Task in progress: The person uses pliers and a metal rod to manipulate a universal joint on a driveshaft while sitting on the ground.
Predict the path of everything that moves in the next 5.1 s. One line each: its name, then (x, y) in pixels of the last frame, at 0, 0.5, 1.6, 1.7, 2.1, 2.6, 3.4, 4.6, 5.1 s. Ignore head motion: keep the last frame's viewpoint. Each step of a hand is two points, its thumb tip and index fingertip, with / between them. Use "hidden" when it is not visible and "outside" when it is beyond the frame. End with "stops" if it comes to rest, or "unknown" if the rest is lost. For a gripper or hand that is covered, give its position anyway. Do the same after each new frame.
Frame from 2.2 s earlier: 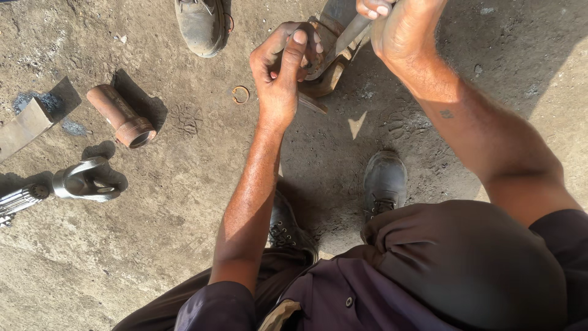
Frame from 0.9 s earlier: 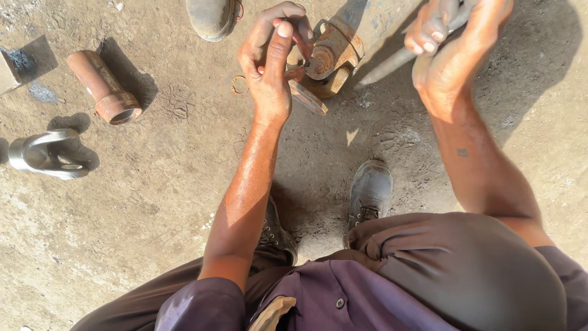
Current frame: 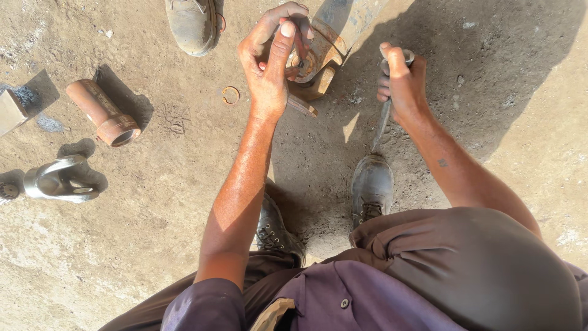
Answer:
red-handled pliers: (299, 46) (298, 37) (291, 30) (311, 20) (318, 26) (305, 26) (301, 25) outside outside
flat-tipped metal rod: (386, 109) (382, 105) (329, 125) (329, 125) hidden hidden hidden (415, 65) (373, 91)
left hand: (289, 26)/(303, 14) (313, 32)/(313, 4) (318, 29)/(312, 0) (328, 32)/outside (325, 24)/(316, 5) (331, 21)/(319, 12) (328, 10)/outside outside outside
right hand: (385, 48)/(393, 71) (399, 42)/(397, 64) (251, 48)/outside (274, 22)/outside outside outside outside (407, 68)/(398, 56) (351, 108)/(351, 103)

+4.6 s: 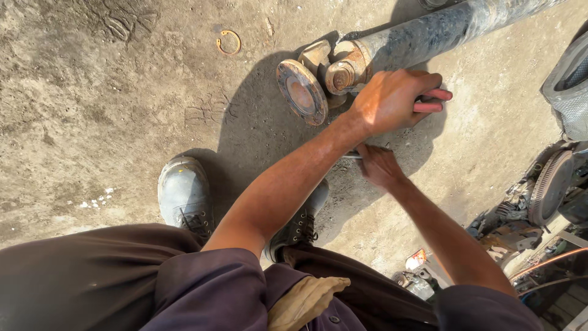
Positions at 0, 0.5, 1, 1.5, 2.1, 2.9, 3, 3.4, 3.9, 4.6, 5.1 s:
red-handled pliers: (418, 99) (420, 89) (416, 84) (416, 92) (417, 97) (402, 75) (403, 75) (390, 66) (408, 87) (422, 94) (415, 93)
flat-tipped metal rod: (354, 155) (341, 159) (325, 131) (316, 143) (333, 153) (336, 169) (329, 170) (315, 158) (305, 154) (300, 149) (301, 140)
left hand: (435, 110)/(435, 94) (442, 92)/(435, 82) (437, 93)/(428, 85) (437, 98)/(429, 88) (437, 102)/(458, 69) (417, 86)/(418, 71) (419, 83)/(415, 79) (408, 72)/(394, 70) (421, 79)/(401, 81) (425, 99)/(422, 76) (408, 91)/(420, 85)
right hand: (360, 157)/(359, 146) (341, 166)/(342, 162) (339, 154)/(340, 154) (328, 166)/(331, 160) (334, 165)/(335, 163) (357, 198)/(356, 205) (353, 196)/(352, 204) (345, 190)/(344, 197) (341, 190)/(339, 194) (338, 185)/(336, 189) (337, 178)/(334, 182)

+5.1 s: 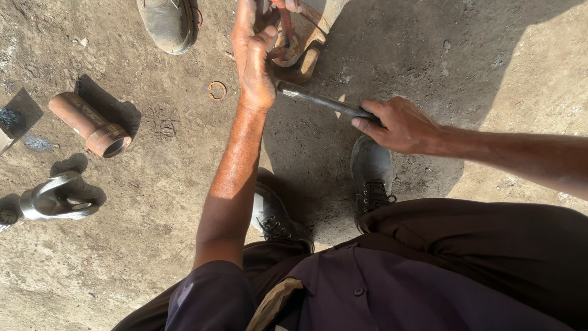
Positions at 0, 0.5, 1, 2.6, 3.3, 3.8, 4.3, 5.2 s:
red-handled pliers: (286, 20) (302, 28) (281, 46) (273, 23) hidden hidden hidden (284, 37)
flat-tipped metal rod: (331, 104) (332, 106) (332, 104) (319, 102) (320, 85) (305, 117) (317, 105) (318, 102)
left hand: (270, 36)/(284, 5) (300, 39)/(315, 29) (301, 49)/(304, 30) (294, 1)/(278, 29) unknown
right hand: (358, 126)/(367, 127) (356, 127)/(365, 128) (354, 124)/(362, 127) (342, 122)/(347, 117) (339, 109)/(345, 111) (338, 126)/(343, 123) (345, 122)/(351, 120) (348, 120)/(352, 120)

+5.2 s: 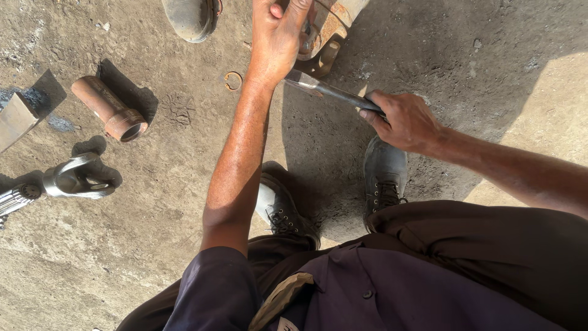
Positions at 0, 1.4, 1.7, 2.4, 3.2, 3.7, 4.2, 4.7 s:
red-handled pliers: (304, 26) (304, 24) (303, 21) (312, 6) (318, 3) (312, 26) (318, 20) (314, 39)
flat-tipped metal rod: (336, 94) (337, 103) (337, 104) (325, 108) (331, 109) (334, 106) (335, 99) (334, 98)
left hand: outside/(305, 9) (290, 39)/outside (289, 27)/outside (292, 19)/outside (294, 14)/outside (300, 55)/(312, 7) (296, 15)/(314, 0) (297, 18)/(320, 19)
right hand: (365, 114)/(370, 114) (362, 121)/(370, 117) (360, 121)/(366, 116) (348, 127)/(356, 124) (358, 127)/(367, 126) (359, 125)/(366, 124) (362, 120)/(368, 116) (363, 118)/(369, 115)

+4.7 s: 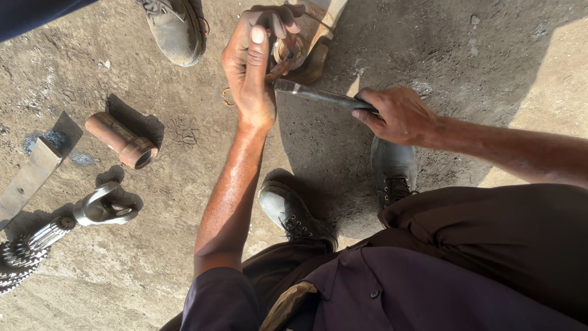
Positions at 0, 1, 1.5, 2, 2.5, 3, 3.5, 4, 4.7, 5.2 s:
red-handled pliers: (280, 51) (276, 37) (273, 39) (260, 20) (257, 17) (255, 12) (250, 14) (245, 15) (278, 27) (279, 23)
flat-tipped metal rod: (327, 97) (331, 98) (328, 96) (331, 89) (320, 95) (296, 114) (300, 109) (311, 112) (315, 105) (317, 109)
left hand: (257, 35)/(285, 30) (303, 22)/(292, 31) (294, 19)/(295, 31) outside/(272, 32) outside/(274, 24) outside/(272, 18) outside/(261, 18) outside/(266, 19) outside/(275, 10) outside/(254, 24)
right hand: (358, 114)/(365, 109) (356, 113)/(361, 109) (354, 112)/(361, 107) (358, 107)/(364, 104) (346, 116)/(350, 112) (325, 135)/(328, 128) (327, 134)/(329, 125) (337, 135)/(340, 127) (342, 130)/(345, 123) (341, 131)/(345, 124)

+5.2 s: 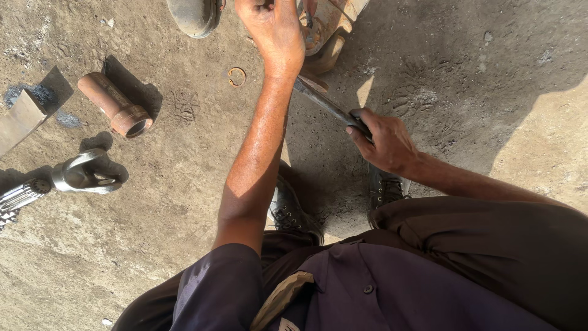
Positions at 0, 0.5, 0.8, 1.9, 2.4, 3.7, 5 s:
red-handled pliers: (308, 11) (307, 22) (314, 22) (295, 27) (286, 14) (303, 14) (289, 8)
left hand: outside/(283, 8) outside/(306, 8) (294, 9)/(314, 4) (304, 2)/(316, 3) outside/(311, 11) outside/(309, 11) outside/(309, 7)

